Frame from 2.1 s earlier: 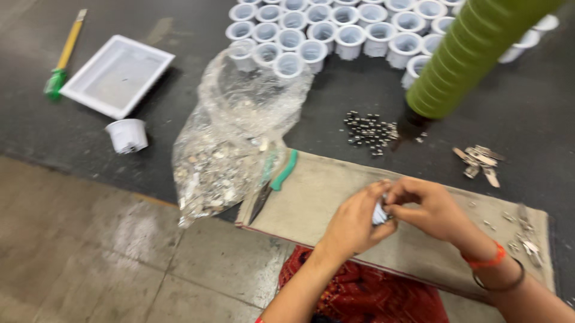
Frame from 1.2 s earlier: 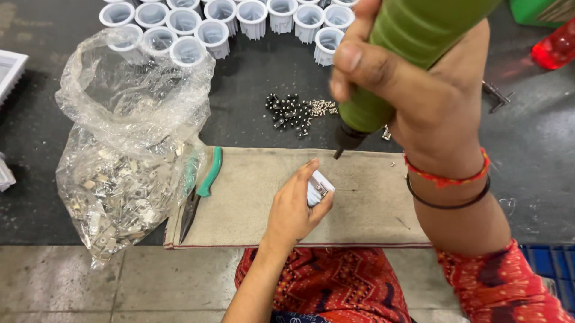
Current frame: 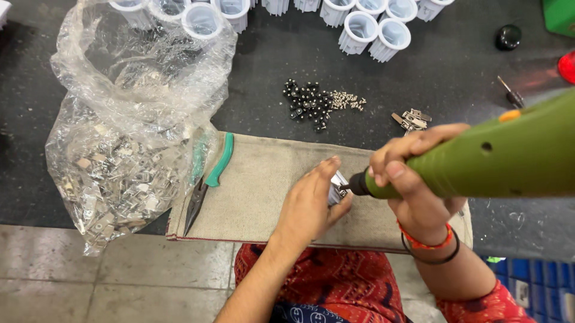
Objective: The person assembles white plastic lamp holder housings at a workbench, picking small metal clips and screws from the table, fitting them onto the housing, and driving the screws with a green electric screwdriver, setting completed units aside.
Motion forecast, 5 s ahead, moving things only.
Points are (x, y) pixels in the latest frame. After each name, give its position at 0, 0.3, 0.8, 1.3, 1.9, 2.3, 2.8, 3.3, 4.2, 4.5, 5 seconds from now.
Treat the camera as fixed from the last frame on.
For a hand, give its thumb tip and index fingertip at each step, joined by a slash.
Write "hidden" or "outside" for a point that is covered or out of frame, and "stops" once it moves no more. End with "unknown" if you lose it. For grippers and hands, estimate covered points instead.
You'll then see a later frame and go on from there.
green electric screwdriver: (494, 157) (463, 168) (450, 153) (531, 48) outside outside outside outside outside (462, 31) (535, 112)
white lamp holder housing with metal clip: (337, 188) (340, 187) (341, 188) (330, 187) (365, 223) (422, 191) outside (574, 186) (572, 190) stops
white lamp holder housing: (358, 32) (358, 32) (358, 32) (358, 32) (358, 32) (358, 32) (358, 32) (346, 89) (326, 183) (329, 185) (334, 184)
left hand: (349, 197)/(335, 160) (354, 199)/(339, 161) (356, 199)/(339, 163) (342, 199)/(323, 155) (365, 236)/(363, 196) (267, 178)/(216, 134) (304, 123)/(283, 95) (382, 9)/outside (339, 197)/(318, 156) (339, 202)/(333, 164) (348, 203)/(335, 164)
right hand: (397, 165)/(423, 151) (406, 177)/(434, 156) (399, 171)/(425, 152) (389, 163)/(400, 138) (359, 224)/(358, 176) (408, 200)/(419, 170) (550, 182)/(567, 187) (493, 168)/(503, 172) (450, 70)/(454, 44) (401, 45)/(426, 22) (400, 150)/(419, 129)

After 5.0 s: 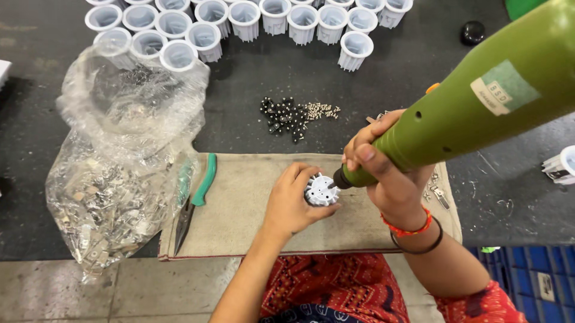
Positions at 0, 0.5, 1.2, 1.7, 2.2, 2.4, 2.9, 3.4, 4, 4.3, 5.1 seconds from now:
green electric screwdriver: (472, 99) (467, 108) (456, 108) (453, 118) (446, 130) (440, 113) (468, 134) (463, 136) (449, 130) (438, 125) (431, 111)
left hand: (336, 208)/(319, 171) (334, 212)/(324, 172) (280, 133)/(275, 127) (275, 128)/(273, 124) (268, 120)/(265, 113) (262, 114)/(261, 104) (325, 195)/(323, 189) (324, 200)/(323, 193) (324, 197)/(324, 193) (326, 197)/(324, 193) (326, 192)/(325, 190)
right hand: (364, 149)/(379, 128) (363, 152)/(380, 135) (358, 151)/(375, 133) (371, 150)/(386, 132) (362, 160)/(377, 142) (348, 159)/(367, 139) (383, 152)/(404, 137) (373, 157)/(397, 138) (364, 155)/(387, 134) (357, 151)/(380, 132) (350, 147)/(368, 132)

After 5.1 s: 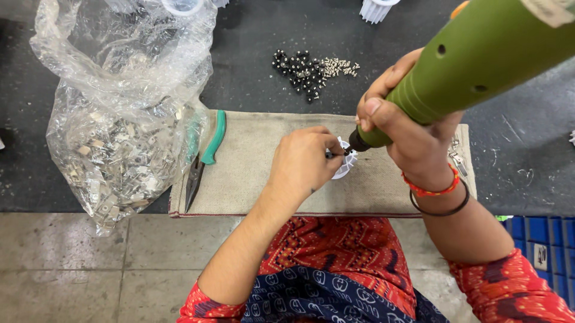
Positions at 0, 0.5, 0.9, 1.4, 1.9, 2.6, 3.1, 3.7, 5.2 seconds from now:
green electric screwdriver: (472, 58) (470, 49) outside (536, 13) (493, 50) (510, 23) outside outside (492, 112)
small black clamp with screws: (346, 151) (345, 151) (342, 150) (338, 150) (340, 152) (332, 152) (332, 152) (332, 158) (338, 160)
left hand: (338, 154)/(337, 153) (337, 155)/(336, 155) (341, 157)/(338, 151) (348, 167)/(335, 138) (353, 173)/(333, 135) (350, 168)/(331, 133) (349, 167)/(330, 144) (332, 169)/(327, 155) (339, 168)/(336, 151)
right hand: (372, 102)/(394, 84) (366, 106)/(389, 86) (383, 87)/(414, 31) (406, 95)/(432, 54) (373, 111)/(393, 85) (397, 88)/(415, 64) (458, 78)/(483, 0) outside outside/(485, 84)

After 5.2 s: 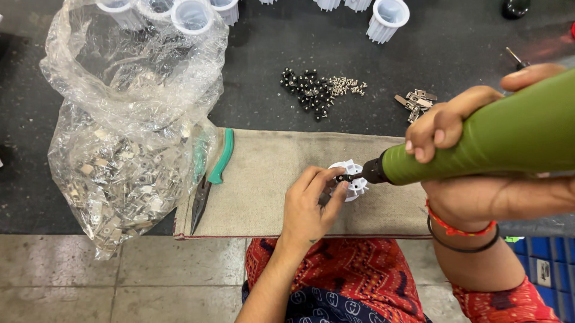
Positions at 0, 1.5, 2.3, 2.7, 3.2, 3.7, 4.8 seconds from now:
green electric screwdriver: (508, 135) (507, 113) (500, 113) (435, 115) (513, 95) outside (516, 5)
small black clamp with screws: (344, 178) (322, 187) (320, 185) hidden hidden hidden (318, 176)
left hand: (344, 185)/(341, 169) (312, 178)/(313, 168) (310, 178)/(311, 169) (329, 179)/(322, 163) (325, 193)/(320, 184) (315, 193)/(313, 183) (316, 188)/(314, 178)
right hand: outside/(498, 106) outside/(460, 112) outside/(473, 116) (447, 88)/(431, 107) outside/(522, 73) outside (359, 182)/(365, 163)

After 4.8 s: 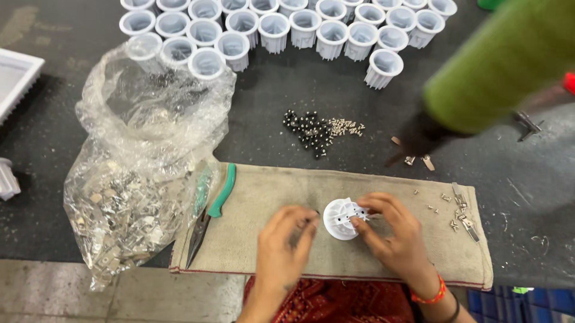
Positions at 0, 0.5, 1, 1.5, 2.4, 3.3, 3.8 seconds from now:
green electric screwdriver: (499, 63) (499, 63) (499, 63) (499, 63) (471, 116) (472, 135) (457, 132)
small black clamp with screws: (315, 214) (361, 260) (370, 240) (330, 207) (352, 215) stops
left hand: (313, 226)/(311, 216) (352, 269)/(353, 253) (363, 250)/(364, 240) (328, 216)/(326, 206) (342, 226)/(346, 214) (340, 222)/(341, 217) (343, 223)/(342, 220)
right hand: (357, 222)/(363, 203) (368, 267)/(371, 253) (377, 243)/(375, 234) (504, 183)/(505, 164) (439, 155)/(452, 119) (399, 170)/(425, 138) (374, 172)/(399, 145)

